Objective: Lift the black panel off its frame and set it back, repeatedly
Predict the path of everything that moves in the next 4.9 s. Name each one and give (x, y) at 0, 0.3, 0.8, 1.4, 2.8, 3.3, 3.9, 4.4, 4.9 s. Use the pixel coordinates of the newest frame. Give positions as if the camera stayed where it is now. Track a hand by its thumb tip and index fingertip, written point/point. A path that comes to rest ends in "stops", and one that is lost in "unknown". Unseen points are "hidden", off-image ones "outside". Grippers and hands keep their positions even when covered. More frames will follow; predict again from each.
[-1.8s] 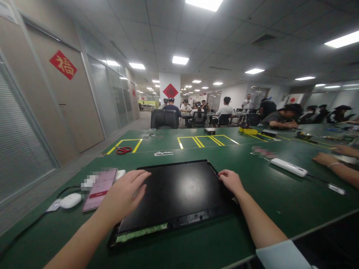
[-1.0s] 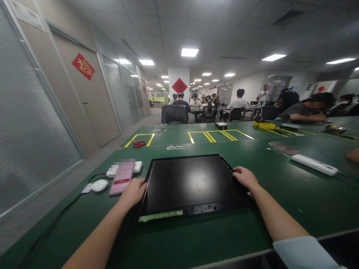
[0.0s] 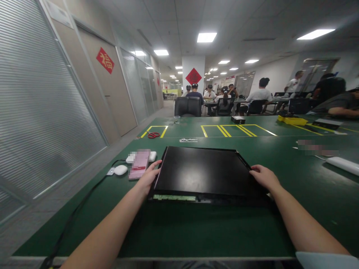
black flat panel: (205, 170) (205, 169) (203, 168) (204, 163) (268, 151) (268, 154) (268, 154) (244, 152) (214, 160)
left hand: (165, 169)/(161, 161) (168, 168)/(163, 161) (165, 165)/(168, 158) (166, 168)/(168, 154) (174, 181)/(177, 175) (174, 181)/(176, 175) (174, 181)/(176, 174) (174, 178)/(173, 164) (168, 167)/(162, 155)
right hand: (250, 171)/(250, 170) (250, 171)/(249, 170) (250, 171)/(249, 170) (249, 166)/(248, 166) (279, 160)/(287, 163) (279, 166)/(286, 168) (270, 164)/(280, 166) (254, 163)/(256, 160) (251, 167)/(250, 162)

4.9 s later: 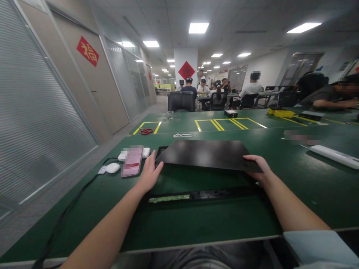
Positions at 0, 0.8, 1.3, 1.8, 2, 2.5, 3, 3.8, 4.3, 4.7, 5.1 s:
black flat panel: (208, 154) (195, 157) (188, 159) (192, 161) (195, 163) stops
left hand: (162, 162)/(155, 151) (150, 160)/(154, 152) (147, 157)/(147, 151) (154, 160)/(148, 157) (157, 162)/(151, 158) (161, 161)/(154, 159) (159, 162)/(157, 160) stops

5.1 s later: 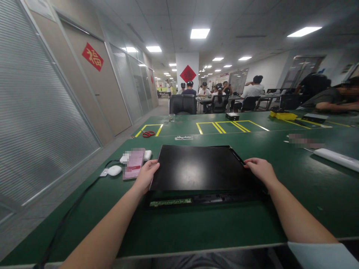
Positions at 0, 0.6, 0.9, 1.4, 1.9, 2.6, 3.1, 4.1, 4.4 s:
left hand: (162, 164)/(159, 162) (161, 173)/(160, 171) (160, 172)/(160, 171) (160, 173)/(162, 169) (160, 173)/(162, 169) (159, 172)/(161, 169) (156, 174)/(160, 165) (157, 170)/(155, 160) (157, 169)/(154, 161)

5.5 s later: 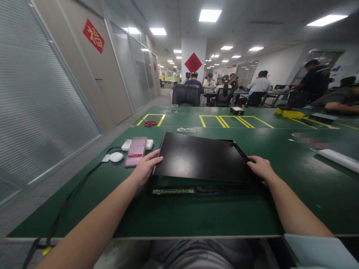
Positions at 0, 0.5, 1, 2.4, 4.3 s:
black flat panel: (201, 157) (201, 155) (202, 154) (255, 138) (264, 142)
right hand: (248, 162)/(245, 159) (247, 160)/(246, 155) (245, 157)/(245, 155) (270, 151)/(281, 151) (268, 156)/(273, 150)

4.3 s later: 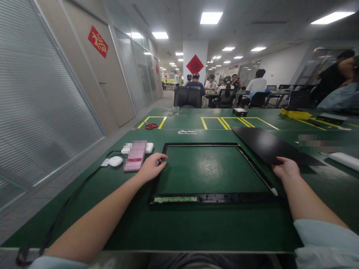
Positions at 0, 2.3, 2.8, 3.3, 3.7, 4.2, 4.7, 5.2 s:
black flat panel: (269, 145) (256, 135) (211, 154) (195, 152) (198, 156) (198, 154) (201, 157) (201, 156)
left hand: (166, 162)/(168, 160) (172, 160)/(177, 154) (159, 152)/(169, 152) unknown
right hand: (274, 159)/(279, 153) (281, 148)/(284, 145) unknown

